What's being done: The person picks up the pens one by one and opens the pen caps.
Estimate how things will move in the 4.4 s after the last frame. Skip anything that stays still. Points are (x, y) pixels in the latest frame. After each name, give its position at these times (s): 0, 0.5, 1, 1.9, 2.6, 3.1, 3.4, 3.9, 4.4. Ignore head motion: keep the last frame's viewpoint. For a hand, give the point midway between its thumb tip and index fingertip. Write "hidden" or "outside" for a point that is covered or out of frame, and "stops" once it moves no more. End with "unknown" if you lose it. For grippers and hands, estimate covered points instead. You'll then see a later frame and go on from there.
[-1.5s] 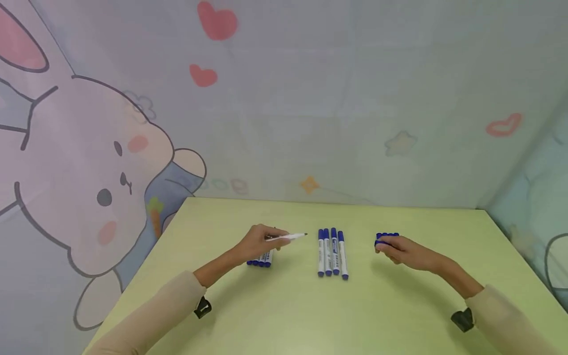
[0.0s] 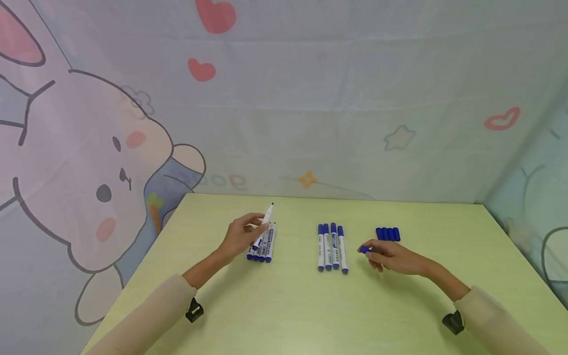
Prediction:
white whiteboard marker: (264, 226) (250, 228) (247, 237) (250, 239) stops
blue marker cap: (365, 249) (363, 251) (364, 254) (365, 255) (368, 254) (376, 244) (385, 234) (397, 226) (407, 229)
left hand: (266, 219) (253, 218) (249, 228) (252, 229) (250, 226) (255, 217) (271, 215) (293, 225) (300, 235)
right hand: (356, 249) (356, 251) (356, 253) (358, 254) (360, 252) (368, 243) (376, 234) (387, 223) (395, 222)

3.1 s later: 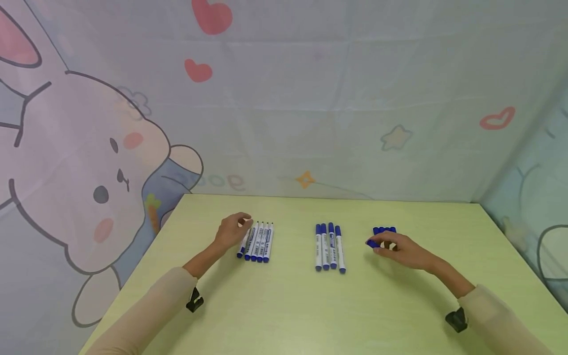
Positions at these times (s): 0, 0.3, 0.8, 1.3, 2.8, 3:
blue marker cap: (373, 244) (382, 233) (394, 225) (404, 228) (403, 234) (402, 234)
left hand: (253, 218) (269, 215) (291, 225) (297, 235) (302, 237) unknown
right hand: (365, 243) (373, 233) (384, 223) (393, 221) (397, 224) unknown

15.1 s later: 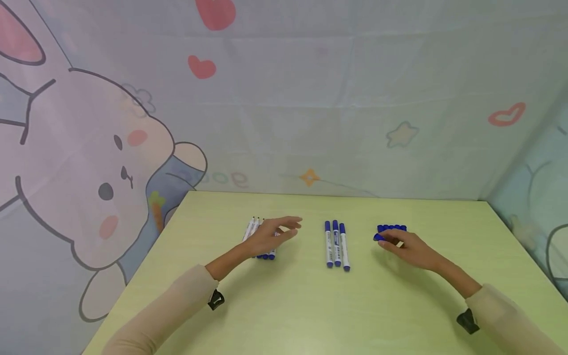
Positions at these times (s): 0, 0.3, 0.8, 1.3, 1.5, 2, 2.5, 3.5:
blue marker cap: (379, 238) (390, 225) (412, 219) (414, 228) (412, 232) (410, 232) (410, 232) hidden
left hand: (296, 222) (296, 225) (299, 230) (301, 234) stops
right hand: (372, 239) (382, 225) (400, 217) (403, 225) stops

